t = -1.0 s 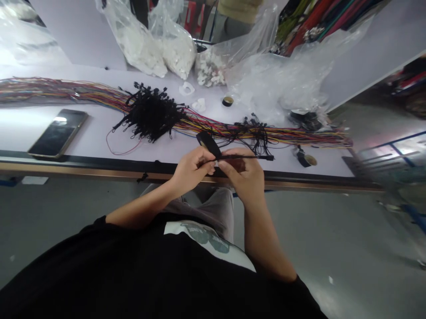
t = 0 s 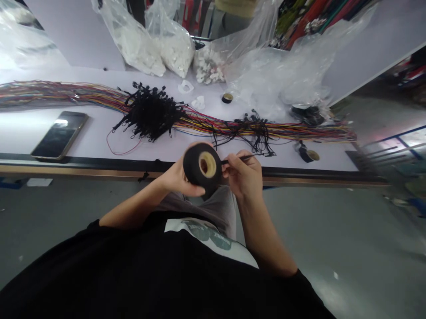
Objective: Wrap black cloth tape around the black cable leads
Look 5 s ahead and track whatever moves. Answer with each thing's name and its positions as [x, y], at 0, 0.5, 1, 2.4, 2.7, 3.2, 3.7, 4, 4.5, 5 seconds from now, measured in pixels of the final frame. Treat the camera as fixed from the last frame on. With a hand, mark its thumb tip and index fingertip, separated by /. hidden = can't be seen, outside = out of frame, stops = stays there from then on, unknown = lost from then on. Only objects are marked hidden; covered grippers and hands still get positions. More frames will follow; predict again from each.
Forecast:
large black cloth tape roll: [203, 168] [210, 144] [202, 175] [210, 173] [212, 171] [215, 175] [223, 157] [219, 169] [214, 166] [219, 169]
black cable lead: [228, 161] [230, 163] [245, 162] [251, 172] [254, 176] [224, 146] [220, 132] [232, 153] [246, 148] [237, 139]
left hand: [209, 190]/[212, 157] [212, 164]/[212, 164] [212, 204]/[214, 171] [217, 174]/[213, 167] [211, 160]/[211, 163] [213, 157]/[207, 160] [218, 153]/[209, 160] [217, 168]/[214, 160] [208, 159]/[208, 164] [212, 157]/[209, 163]
right hand: [226, 154]/[234, 163] [216, 161]/[219, 162] [227, 155]/[233, 163] [222, 159]/[226, 170] [220, 159]/[220, 166] [215, 161]/[206, 156] [218, 161]/[213, 151] [216, 161]/[209, 152] [218, 152]/[216, 157] [216, 153]/[216, 157]

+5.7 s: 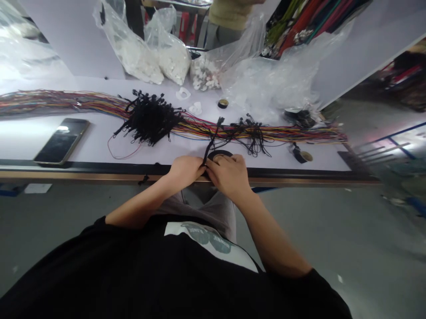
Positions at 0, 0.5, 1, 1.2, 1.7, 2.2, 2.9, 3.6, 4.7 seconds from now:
large black cloth tape roll: [220, 161] [221, 156] [221, 154] [249, 147] [259, 149] stops
black cable lead: [210, 145] [211, 142] [207, 138] [208, 145] [228, 152] [169, 129] hidden hidden hidden
black cable lead: hidden hidden hidden hidden hidden hidden [259, 147] [233, 158] [229, 162]
left hand: [203, 166]/[198, 170] [205, 167]/[204, 169] [206, 168]/[204, 172] [211, 172]/[207, 179] [209, 164]/[206, 168] [169, 141]/[170, 140] [189, 129]/[197, 123] [223, 164]/[226, 164] [222, 165]/[222, 166]
right hand: [208, 166]/[206, 162] [210, 165]/[206, 156] [212, 161]/[207, 155] [237, 143]/[234, 138] [217, 155]/[220, 162] [229, 149]/[231, 155] [251, 143]/[247, 146] [240, 153]/[238, 150] [238, 149]/[235, 151]

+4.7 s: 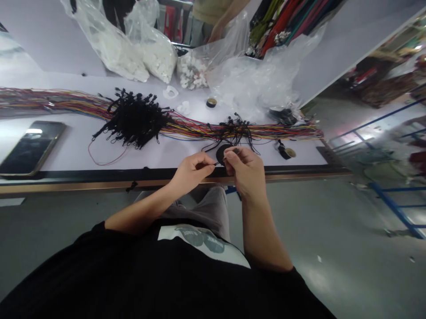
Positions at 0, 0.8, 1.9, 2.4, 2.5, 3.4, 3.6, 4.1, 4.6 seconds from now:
large black cloth tape roll: [226, 154] [228, 157] [224, 173] [223, 170] [224, 172] [210, 146] [202, 173] [211, 145] [197, 161]
black cable lead: [220, 163] [210, 153] [217, 163] [219, 159] [219, 160] [219, 169] [225, 162] [217, 160] [221, 164]
left hand: [213, 167]/[213, 167] [208, 157]/[205, 156] [214, 166]/[212, 169] [214, 164]/[216, 163] [214, 165]/[216, 164] [221, 169]/[213, 168] [216, 157]/[210, 163] [214, 165]/[212, 164] [210, 188]/[216, 163]
right hand: [229, 150]/[225, 151] [226, 167]/[224, 160] [217, 169]/[215, 160] [221, 163]/[214, 163] [220, 162]/[213, 163] [218, 168]/[209, 156] [231, 160]/[218, 158] [219, 158]/[220, 157] [222, 159]/[226, 164]

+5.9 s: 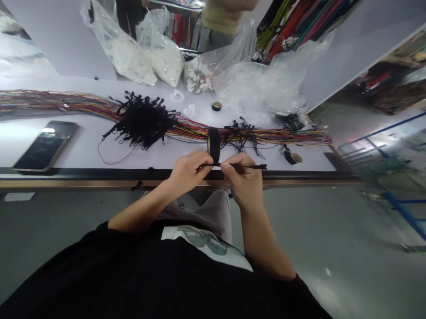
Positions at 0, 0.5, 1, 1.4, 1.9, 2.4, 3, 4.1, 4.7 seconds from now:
large black cloth tape roll: [214, 145] [200, 152] [205, 154] [203, 152] [214, 172] [214, 149] [197, 163] [202, 153] [210, 191]
black cable lead: [221, 166] [228, 165] [228, 165] [236, 166] [237, 165] [234, 169] [240, 165] [245, 176] [244, 170]
left hand: [209, 165]/[210, 167] [215, 172]/[215, 164] [213, 167]/[212, 168] [212, 154]/[212, 157] [210, 166]/[207, 167] [216, 170]/[206, 161] [201, 183]/[212, 161] [200, 153]/[211, 167] [209, 231]/[223, 178]
right hand: [219, 163]/[224, 165] [222, 160]/[227, 167] [217, 162]/[221, 164] [221, 159]/[226, 169] [220, 161]/[224, 165] [215, 164]/[217, 170] [221, 160]/[225, 167] [214, 166]/[217, 175] [216, 161]/[222, 174]

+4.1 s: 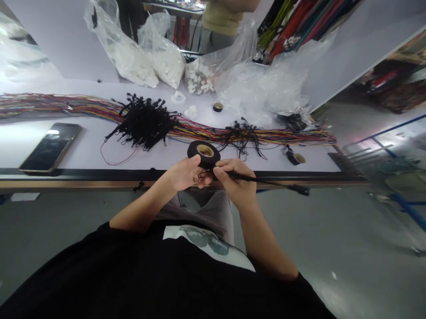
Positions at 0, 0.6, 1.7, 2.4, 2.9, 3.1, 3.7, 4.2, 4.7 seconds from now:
large black cloth tape roll: [204, 154] [212, 192] [209, 176] [214, 164] [215, 157] [215, 156] [249, 152] [253, 152] [253, 152]
black cable lead: [246, 177] [245, 171] [225, 157] [209, 142] [207, 141] [200, 143] [203, 144] [224, 162] [147, 108]
left hand: [202, 154]/[213, 168] [211, 232]/[224, 179] [202, 165]/[206, 168] [203, 165]/[201, 168] [202, 165]/[201, 172] [203, 165]/[204, 171] [209, 170]/[206, 176] [202, 173]/[196, 175] [145, 129]/[145, 122]
right hand: [215, 167]/[218, 176] [218, 162]/[223, 175] [205, 168]/[210, 165] [208, 168]/[200, 157] [205, 166]/[199, 159] [204, 164]/[198, 159] [235, 155]/[236, 144] [213, 158]/[218, 170] [237, 146]/[236, 146]

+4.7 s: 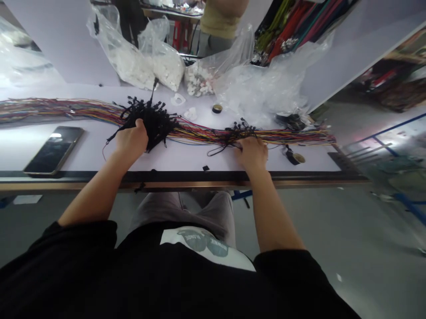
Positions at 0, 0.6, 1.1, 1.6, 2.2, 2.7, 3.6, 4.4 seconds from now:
large black cloth tape roll: [251, 153] [251, 153] [251, 153] [251, 153] [251, 153] [236, 157] [234, 169] [226, 176]
black cable lead: hidden [235, 129] [207, 156] [216, 167] [212, 162] [211, 153] [220, 160] [223, 166]
left hand: [146, 131]/[145, 124] [153, 129]/[141, 128] [210, 158]/[214, 155] [210, 170]/[218, 172] [210, 167]/[209, 172] [209, 157]/[209, 158] [219, 168]/[216, 167] [219, 173]/[215, 171]
right hand: [236, 147]/[236, 147] [220, 136]/[227, 141] [196, 175]/[198, 181] [211, 173]/[213, 164] [240, 159]/[241, 151] [234, 167]/[233, 157] [227, 168]/[220, 165] [219, 170]/[212, 172]

